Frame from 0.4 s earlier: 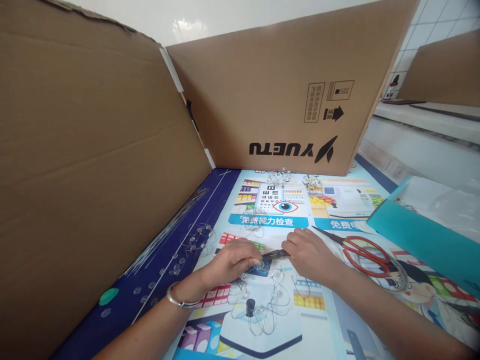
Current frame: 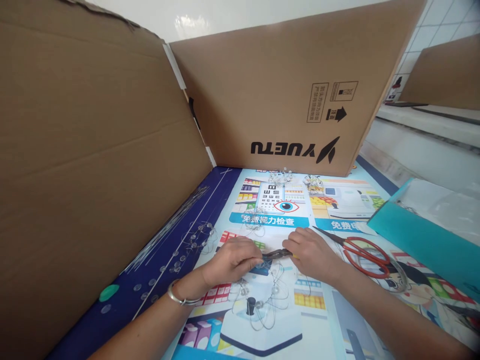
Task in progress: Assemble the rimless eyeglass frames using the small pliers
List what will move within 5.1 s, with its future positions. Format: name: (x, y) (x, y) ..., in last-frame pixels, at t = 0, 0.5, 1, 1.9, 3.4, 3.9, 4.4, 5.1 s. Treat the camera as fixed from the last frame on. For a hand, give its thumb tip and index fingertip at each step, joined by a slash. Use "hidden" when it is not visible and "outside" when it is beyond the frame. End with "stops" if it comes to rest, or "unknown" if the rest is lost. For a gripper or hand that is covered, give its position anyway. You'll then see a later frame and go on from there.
small needle-nose pliers: (283, 253) (293, 258) (291, 262) (288, 261) (281, 253) stops
looped wire frame with clear beads: (259, 296) (259, 294) (258, 296) (253, 292) (256, 281) (254, 280) stops
left hand: (260, 261)/(261, 263) (260, 261)/(262, 263) (262, 262)/(264, 264) (263, 264)/(264, 268) (259, 251)/(258, 255) stops
right hand: (294, 251)/(291, 252) (303, 258)/(299, 261) (302, 262)/(302, 265) (299, 260)/(298, 263) (297, 254)/(292, 257) (296, 253)/(292, 257) stops

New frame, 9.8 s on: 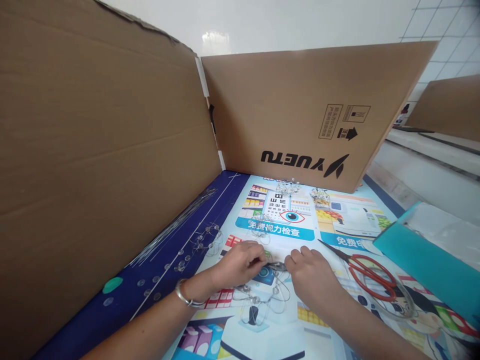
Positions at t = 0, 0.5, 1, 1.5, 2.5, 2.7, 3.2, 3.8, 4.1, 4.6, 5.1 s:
small needle-nose pliers: (282, 267) (282, 266) (287, 258) (285, 260) (282, 267) stops
right hand: (301, 270)/(293, 271) (299, 268)/(292, 270) (298, 261)/(294, 261) (297, 262)/(294, 263) (298, 270)/(291, 268) stops

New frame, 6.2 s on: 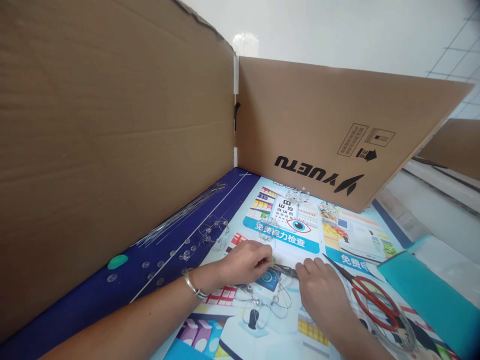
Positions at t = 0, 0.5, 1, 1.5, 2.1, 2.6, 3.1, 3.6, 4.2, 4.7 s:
small needle-nose pliers: (293, 272) (288, 274) (286, 275) (285, 275) (285, 275) (285, 272) (286, 272) (282, 275) stops
right hand: (309, 278)/(300, 278) (304, 280)/(296, 279) (301, 281)/(294, 277) (302, 282)/(295, 278) (301, 281)/(294, 277) (300, 279)/(295, 275) (300, 280)/(294, 276) (297, 285)/(292, 279) (295, 285)/(290, 280) (296, 287)/(291, 283)

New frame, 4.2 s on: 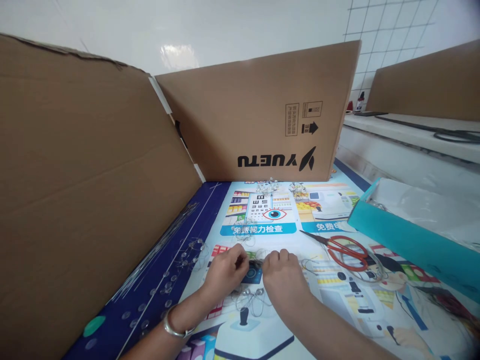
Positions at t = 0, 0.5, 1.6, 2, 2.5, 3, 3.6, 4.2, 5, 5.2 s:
small needle-nose pliers: (261, 264) (262, 264) (269, 267) (272, 259) (272, 260) (269, 265) stops
right hand: (275, 268)/(271, 265) (277, 269)/(273, 268) (285, 266)/(280, 269) (286, 259)/(281, 261) (285, 260)/(279, 262) (286, 263)/(279, 267) (283, 267)/(278, 270) stops

